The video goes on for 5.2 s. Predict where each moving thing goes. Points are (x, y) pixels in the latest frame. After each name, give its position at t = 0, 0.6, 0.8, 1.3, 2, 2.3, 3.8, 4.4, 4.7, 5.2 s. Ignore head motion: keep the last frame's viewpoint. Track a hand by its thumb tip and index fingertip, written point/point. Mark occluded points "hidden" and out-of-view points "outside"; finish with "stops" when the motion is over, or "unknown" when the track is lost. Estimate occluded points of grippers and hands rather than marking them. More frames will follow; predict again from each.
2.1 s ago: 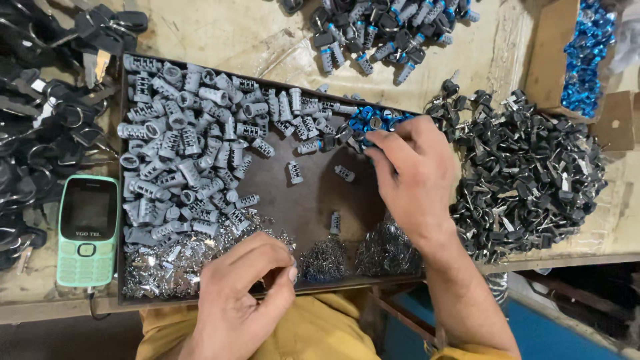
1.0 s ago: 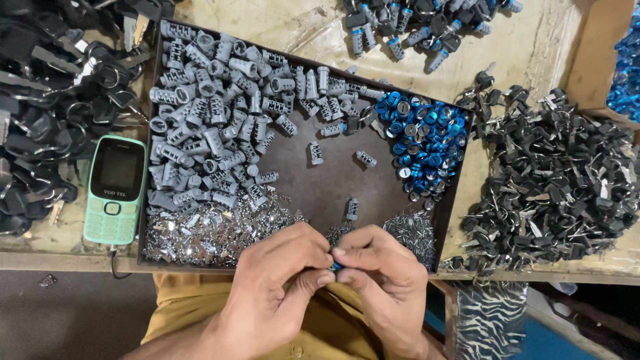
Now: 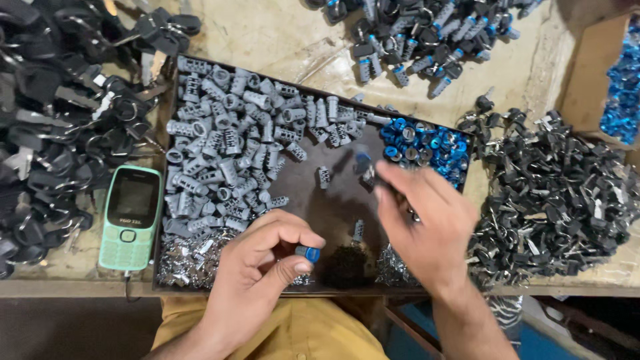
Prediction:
grey slotted lock cylinder: (302, 252) (311, 271) (313, 277) (321, 292) (273, 264) (320, 300) (322, 316) hidden hidden hidden
blue-capped lock cylinder with keys: (365, 168) (344, 314) (341, 310) (336, 298) (385, 295) (378, 294) hidden hidden hidden hidden
blue metal cap: (313, 255) (321, 272) (323, 278) (330, 292) (287, 264) (331, 304) (331, 316) hidden hidden hidden
left hand: (307, 264)/(315, 248) (322, 307)/(341, 295) (328, 314)/(339, 307) (320, 290)/(322, 277) (297, 269)/(298, 254) (317, 295)/(327, 295) (322, 317)/(325, 305) (287, 293)/(279, 272) (270, 289)/(267, 281) (299, 310)/(296, 303)
right hand: (376, 192)/(384, 171) (356, 313)/(358, 304) (345, 309)/(360, 295) (349, 281)/(330, 260) (388, 282)/(381, 254) (323, 312)/(339, 288) (337, 313)/(324, 262) (413, 239)/(434, 201) (316, 249)/(306, 238) (313, 314)/(316, 320)

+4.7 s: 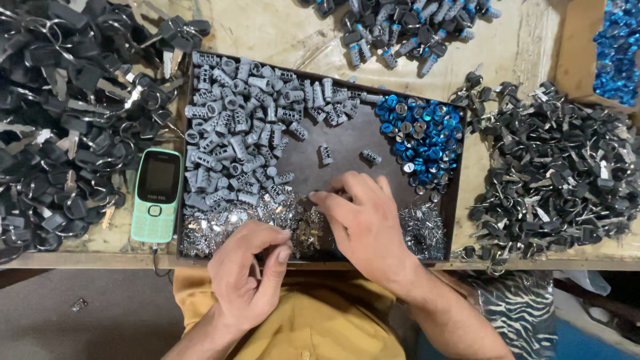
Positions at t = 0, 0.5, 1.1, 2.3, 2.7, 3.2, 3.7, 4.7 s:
left hand: (283, 245)/(279, 237) (310, 263)/(307, 259) (325, 283)/(327, 284) (327, 255)/(318, 253) (329, 246)/(322, 249) (341, 243)/(332, 247) (346, 241)/(339, 245) (334, 252)/(333, 251)
right hand: (326, 214)/(315, 202) (321, 259)/(323, 258) (328, 287)/(339, 270) (364, 185)/(368, 179) (363, 188)/(364, 181) (352, 245)/(356, 237) (357, 245)/(358, 235) (438, 241)/(441, 234)

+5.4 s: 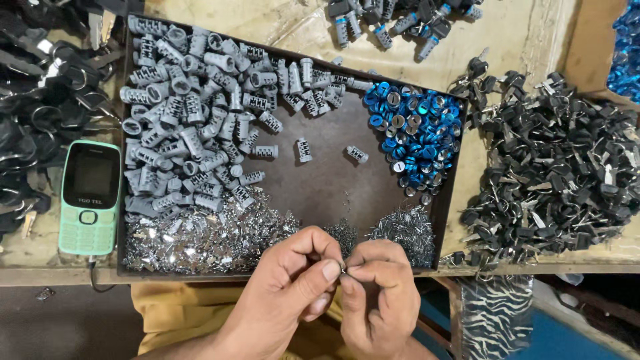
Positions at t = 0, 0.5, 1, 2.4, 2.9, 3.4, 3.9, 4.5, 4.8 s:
grey slotted lock cylinder: (357, 154) (357, 154) (353, 232) (334, 278) hidden hidden hidden (312, 262) (308, 261)
blue metal cap: hidden hidden hidden hidden hidden hidden (352, 129) (324, 253) (310, 263)
left hand: (333, 265)/(332, 269) (332, 273)/(328, 276) (314, 243)/(309, 249) (327, 276)/(300, 271) (312, 272)/(313, 260) (284, 259)/(282, 248) (288, 264)/(288, 255) (307, 269)/(302, 263) (309, 264)/(296, 253)
right hand: (346, 271)/(359, 268) (337, 271)/(352, 258) (344, 240)/(360, 218) (330, 284)/(339, 268) (316, 255)/(339, 246) (371, 107)/(373, 94) (356, 138)/(356, 120) (332, 266)/(332, 242) (319, 278)/(313, 251)

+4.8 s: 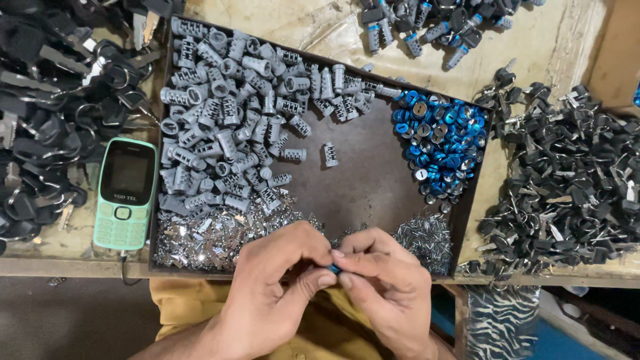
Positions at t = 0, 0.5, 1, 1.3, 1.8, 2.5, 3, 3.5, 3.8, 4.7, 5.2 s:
grey slotted lock cylinder: (332, 266) (325, 264) (320, 262) (313, 262) (314, 259) (320, 260) hidden hidden hidden hidden hidden
blue metal cap: (335, 269) (330, 268) (326, 267) (318, 266) (319, 263) (325, 265) (321, 262) (320, 264) (323, 262) (325, 272) (319, 270)
left hand: (334, 270)/(323, 259) (326, 276)/(333, 267) (320, 271)/(329, 257) (314, 269)/(322, 256) (313, 269)/(322, 254) (321, 271)/(329, 252) (316, 270)/(326, 251) (317, 271)/(326, 253) (317, 270)/(326, 252) (321, 279)/(332, 260) (315, 278)/(325, 258)
right hand: (342, 283)/(337, 256) (343, 292)/(361, 265) (477, 236)/(486, 225) (511, 228)/(545, 205) (569, 154)/(622, 119) (495, 95)/(510, 61) (563, 141)/(580, 123) (495, 154)/(504, 135) (507, 159)/(519, 123) (500, 246)/(536, 225) (510, 223)/(520, 212)

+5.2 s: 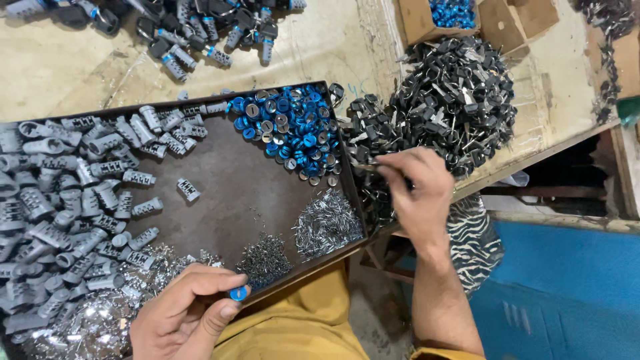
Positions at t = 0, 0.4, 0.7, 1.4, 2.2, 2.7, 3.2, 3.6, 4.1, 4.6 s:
grey slotted lock cylinder: hidden hidden hidden (231, 288) (209, 222) (195, 178) (164, 163) stops
blue metal cap: (238, 293) (239, 292) (236, 292) (239, 288) (219, 218) (207, 171) (181, 161) stops
black-headed keys on a ring: (390, 172) (415, 156) (411, 153) (464, 142) (278, 275) (231, 162) (221, 150) stops
left hand: (235, 303)/(237, 279) (232, 300)/(236, 281) (230, 299)/(235, 279) (235, 292)/(241, 275) (230, 292)/(225, 270) (133, 315)/(107, 306) outside outside outside outside
right hand: (384, 167)/(382, 154) (428, 153)/(428, 143) (412, 158)/(412, 142) (514, 136)/(496, 125) (260, 285)/(269, 273) (221, 171)/(218, 155) (195, 283)/(189, 275) (195, 276)/(192, 269) stops

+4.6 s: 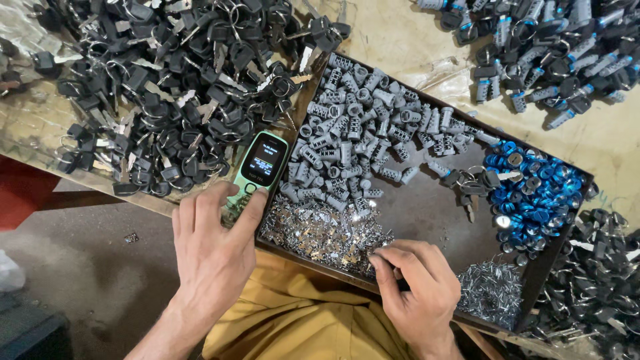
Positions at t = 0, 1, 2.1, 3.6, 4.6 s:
left hand: (242, 225)/(264, 192) (246, 224)/(262, 190) (239, 225)/(256, 191) (231, 238)/(243, 207) (342, 273)/(352, 256)
right hand: (375, 255)/(382, 250) (376, 253)/(383, 250) (376, 253)/(383, 250) (361, 255)/(363, 247) (374, 258)/(373, 247)

